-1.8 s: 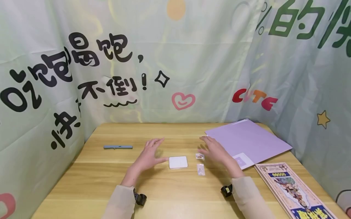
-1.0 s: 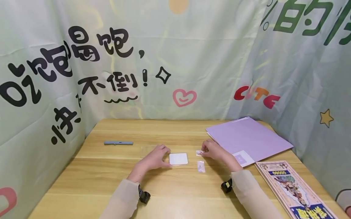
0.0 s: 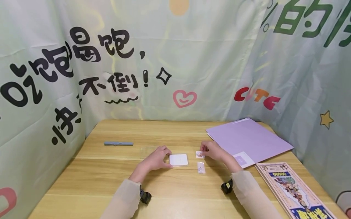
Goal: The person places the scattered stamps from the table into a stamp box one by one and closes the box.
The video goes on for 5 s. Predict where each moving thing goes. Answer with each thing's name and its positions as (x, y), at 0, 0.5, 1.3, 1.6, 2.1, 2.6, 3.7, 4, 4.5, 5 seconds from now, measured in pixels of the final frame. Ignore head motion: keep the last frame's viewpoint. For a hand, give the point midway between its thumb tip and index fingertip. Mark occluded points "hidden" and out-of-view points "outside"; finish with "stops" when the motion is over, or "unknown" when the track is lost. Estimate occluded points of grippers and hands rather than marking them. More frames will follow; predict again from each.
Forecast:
white stamp with red-orange picture: (200, 155) (198, 154) (191, 154) (186, 155) (179, 156) (176, 157) stops
right hand: (205, 153) (203, 153) (195, 153) (190, 154) (183, 155) (179, 156) stops

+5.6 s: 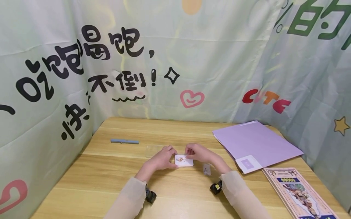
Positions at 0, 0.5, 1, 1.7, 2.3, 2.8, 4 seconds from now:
pale pink stamp: (207, 169) (207, 169) (207, 169) (207, 169) (207, 169) (206, 165) (189, 159)
right hand: (189, 157) (201, 161) (210, 165) (211, 167) (211, 165) (210, 162) (194, 155)

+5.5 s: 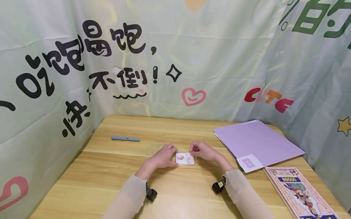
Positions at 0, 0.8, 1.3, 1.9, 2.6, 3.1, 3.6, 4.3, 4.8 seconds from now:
clear plastic box lid: (155, 148) (155, 148) (155, 148) (155, 148) (155, 148) (156, 149) (160, 150) (173, 154) (181, 157)
left hand: (182, 161) (182, 160) (182, 160) (168, 149) (153, 149) (154, 151) (158, 151) (172, 155) (179, 158)
right hand: (194, 154) (194, 155) (193, 154) (184, 149) (165, 149) (164, 150) (168, 151) (183, 155) (191, 158)

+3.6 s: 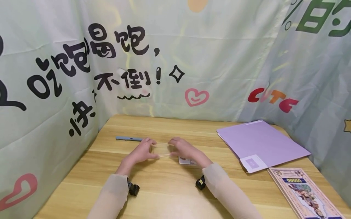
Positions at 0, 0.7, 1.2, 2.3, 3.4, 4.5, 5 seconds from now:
clear plastic box lid: (163, 150) (176, 154) (184, 157) (188, 157) stops
left hand: (161, 151) (175, 155) (182, 158) (186, 160) stops
right hand: (171, 150) (186, 155) (194, 158) (198, 159) stops

